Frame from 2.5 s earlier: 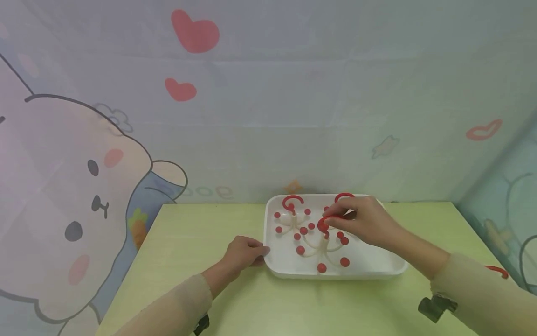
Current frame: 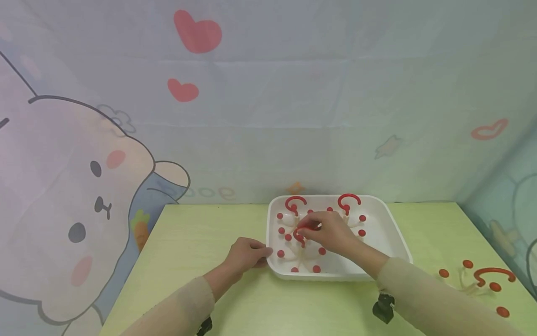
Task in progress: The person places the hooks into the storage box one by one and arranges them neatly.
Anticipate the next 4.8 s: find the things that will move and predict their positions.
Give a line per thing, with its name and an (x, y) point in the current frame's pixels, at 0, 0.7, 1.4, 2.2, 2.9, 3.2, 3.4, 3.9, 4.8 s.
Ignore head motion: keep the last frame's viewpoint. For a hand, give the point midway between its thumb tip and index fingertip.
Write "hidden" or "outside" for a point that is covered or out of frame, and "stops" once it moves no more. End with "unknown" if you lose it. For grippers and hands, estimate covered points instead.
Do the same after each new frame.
right hand: (295, 228) (293, 231) (303, 227) (329, 227) (352, 230) (365, 231) (374, 232) (397, 231) (436, 228)

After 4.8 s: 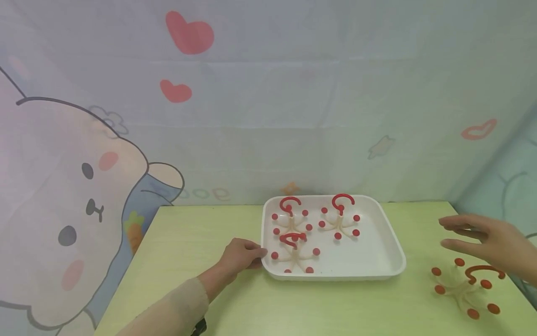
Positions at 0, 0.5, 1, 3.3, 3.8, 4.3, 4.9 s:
red and cream multi-prong hook: (464, 287) (464, 287) (464, 287) (461, 274) (432, 257) (382, 255) (364, 238)
right hand: (429, 228) (442, 239) (453, 245) (475, 236) (452, 220) (413, 215) (375, 211)

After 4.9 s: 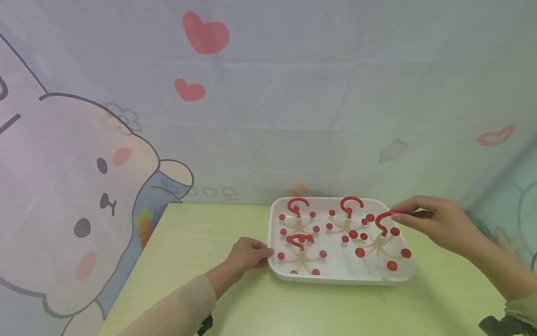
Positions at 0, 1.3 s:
red and cream multi-prong hook: (380, 241) (356, 247)
right hand: (384, 214) (357, 223)

